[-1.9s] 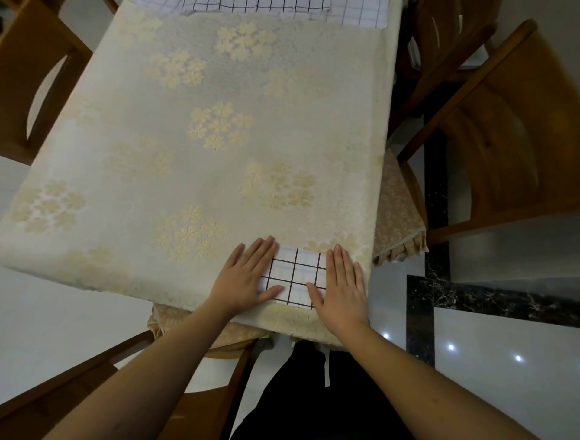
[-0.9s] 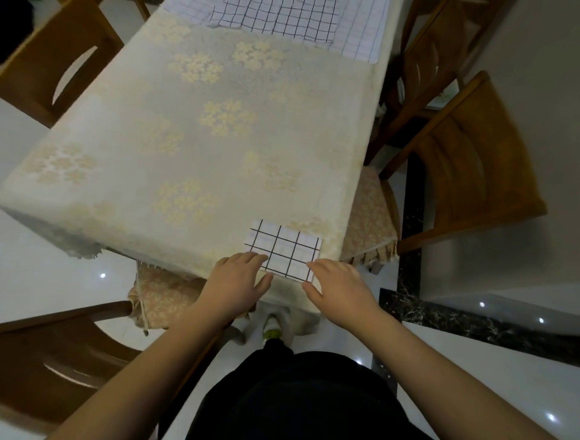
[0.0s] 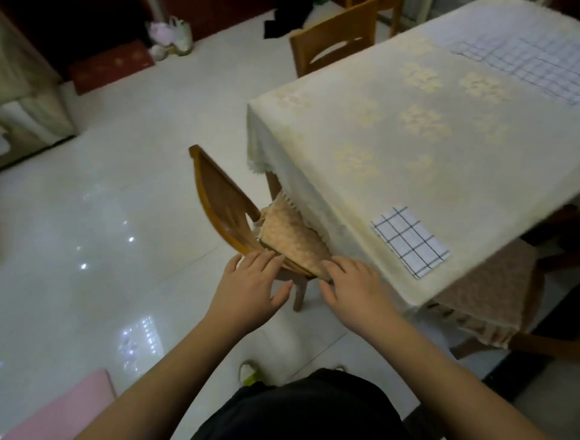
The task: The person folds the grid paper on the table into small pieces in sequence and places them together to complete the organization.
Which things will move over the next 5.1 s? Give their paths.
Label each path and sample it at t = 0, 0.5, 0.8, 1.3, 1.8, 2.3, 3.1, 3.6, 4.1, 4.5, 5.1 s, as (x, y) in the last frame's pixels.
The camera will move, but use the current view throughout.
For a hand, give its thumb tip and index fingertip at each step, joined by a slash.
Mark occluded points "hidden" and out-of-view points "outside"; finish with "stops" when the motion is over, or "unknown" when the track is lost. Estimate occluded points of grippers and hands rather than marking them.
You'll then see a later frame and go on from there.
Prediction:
left hand: (291, 281)/(283, 257) (126, 311)/(132, 290) (69, 306)/(85, 282) (78, 223)/(85, 214) (74, 169)/(78, 174) (36, 114)/(51, 111) (115, 40)/(130, 43) (154, 24)/(162, 30) outside outside outside
right hand: (319, 277)/(320, 256) (157, 297)/(166, 273) (105, 291)/(114, 268) (115, 223)/(122, 207) (108, 167)/(117, 159) (72, 119)/(88, 119) (142, 51)/(156, 60) (167, 26)/(179, 32) outside outside outside

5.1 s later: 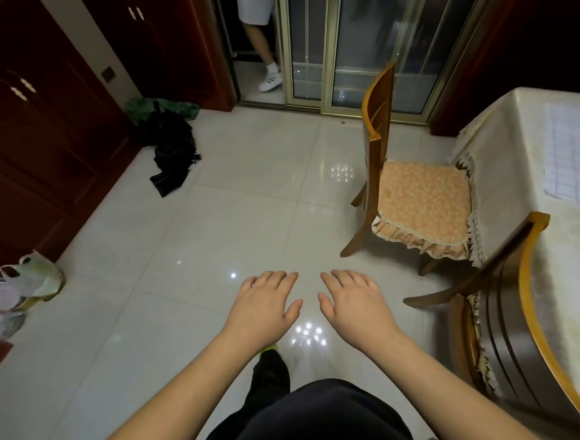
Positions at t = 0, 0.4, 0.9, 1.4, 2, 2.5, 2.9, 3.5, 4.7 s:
left hand: (300, 298)/(295, 270) (240, 212)/(246, 199) (231, 140)/(241, 137) (279, 80)/(282, 84) (297, 39)/(303, 39) (303, 2)/(311, 6) outside outside outside
right hand: (325, 298)/(331, 294) (266, 217)/(277, 219) (259, 152)/(266, 147) (293, 90)/(298, 92) (313, 47)/(320, 48) (319, 12)/(328, 14) (344, 8)/(353, 13) outside outside

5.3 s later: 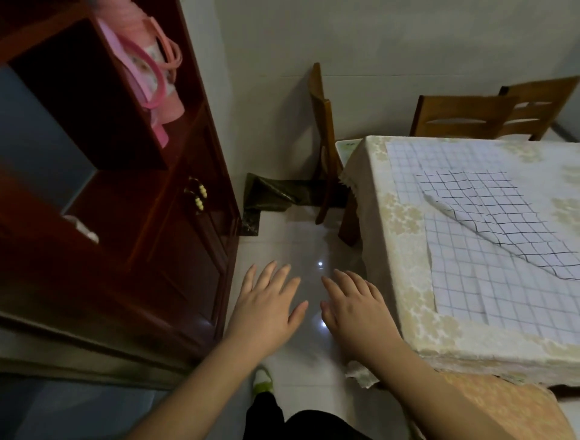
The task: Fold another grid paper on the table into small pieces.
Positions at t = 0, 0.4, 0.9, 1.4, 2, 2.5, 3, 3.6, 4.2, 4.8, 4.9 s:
white sheet with black grid: (497, 216) (497, 216) (497, 216) (497, 216) (497, 216) (497, 216) (497, 216) (481, 213) (460, 206) (454, 208) (454, 210)
left hand: (304, 301)/(292, 283) (290, 236)/(286, 225) (336, 191)/(340, 184) (397, 171)/(395, 170) (420, 142)/(430, 149) (444, 148)/(454, 161) (455, 179)/(467, 179) (455, 189)/(470, 188) (431, 187)/(448, 186) (440, 187)/(448, 195) (450, 190)/(461, 194)
right hand: (325, 302)/(329, 286) (314, 239)/(322, 234) (355, 208)/(362, 208) (406, 184)/(411, 188) (423, 162)/(431, 171) (440, 173)/(452, 180) (453, 196)/(470, 195) (458, 197)/(464, 214) (447, 212)/(469, 217) (469, 223)/(484, 220) (470, 227)/(488, 233)

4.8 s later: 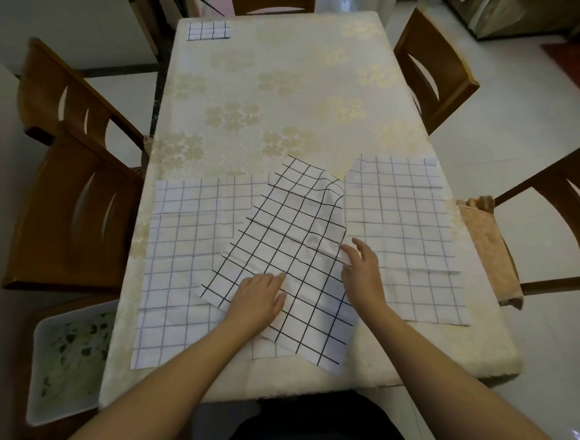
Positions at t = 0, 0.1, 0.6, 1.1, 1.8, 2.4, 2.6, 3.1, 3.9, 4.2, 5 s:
white sheet with black grid: (290, 263) (288, 262) (293, 263) (298, 262) (298, 263) (302, 263) (300, 265) (292, 268) (290, 280) (296, 302) (301, 280)
left hand: (285, 292)/(283, 274) (281, 273)/(279, 255) (254, 224)/(248, 210) (257, 221)/(251, 224) (251, 228)/(243, 220) (254, 215)/(250, 213) (246, 213)/(245, 215) (216, 210)/(215, 211) (180, 231)/(170, 224) (205, 239)/(206, 231) (253, 223)/(254, 214)
right hand: (347, 265)/(340, 246) (351, 264)/(356, 245) (352, 270)/(367, 263) (360, 262)/(359, 261) (364, 264)/(365, 250) (373, 266)/(375, 257) (377, 260)/(379, 255) (388, 259)/(388, 258) (402, 266)/(401, 259) (389, 263)/(388, 259) (358, 225)/(362, 215)

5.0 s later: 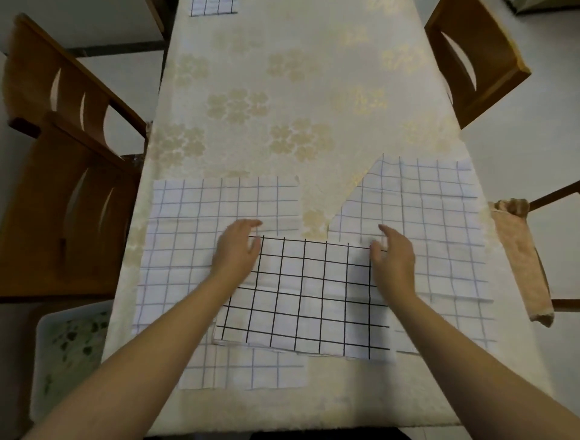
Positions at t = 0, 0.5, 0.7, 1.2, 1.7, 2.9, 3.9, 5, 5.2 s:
white sheet with black grid: (308, 297) (307, 296) (309, 296) (309, 295) (307, 294) (271, 287) (233, 318) (263, 310) (277, 325)
left hand: (257, 234)/(258, 223) (295, 281)/(293, 252) (269, 275)/(267, 245) (270, 256)/(271, 236) (315, 239)/(311, 231) (226, 236)/(228, 233) (211, 276)/(216, 259) (195, 285)/(201, 288) (207, 284)/(214, 286)
right hand: (376, 241)/(381, 228) (322, 280)/(333, 252) (353, 281)/(366, 252) (355, 270)/(363, 249) (343, 299)/(349, 272) (325, 304)/(329, 286) (313, 302)/(322, 290) (340, 300)/(340, 301) (353, 300)/(353, 301)

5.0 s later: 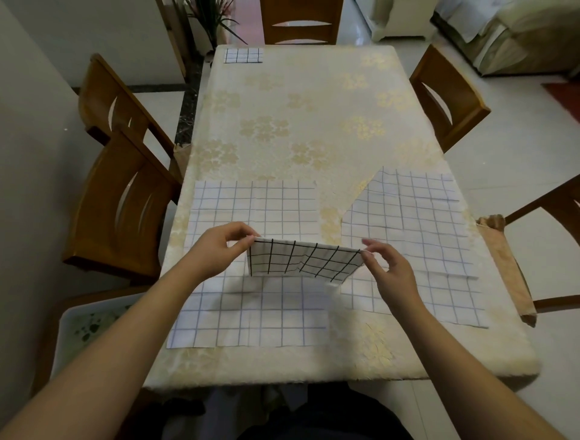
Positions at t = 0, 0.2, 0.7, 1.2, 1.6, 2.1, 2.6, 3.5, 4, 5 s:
white sheet with black grid: (304, 259) (314, 271) (325, 295) (320, 295) (323, 294) (322, 294) (316, 287) (298, 269) (300, 270) (298, 293)
left hand: (253, 238)/(257, 240) (261, 238)/(266, 240) (276, 249)/(274, 240) (312, 291)/(310, 266) (292, 279)/(291, 263) (322, 255)/(319, 251) (309, 248)/(312, 243) (272, 239)/(268, 238) (278, 244)/(278, 244) (272, 277)/(268, 268)
right hand: (362, 252)/(361, 254) (371, 252)/(371, 254) (369, 253)/(373, 242) (322, 289)/(328, 268) (354, 280)/(358, 260) (355, 274)/(357, 254) (358, 262)/(364, 245) (323, 297)/(321, 278) (325, 294)/(324, 274) (313, 266)/(313, 259)

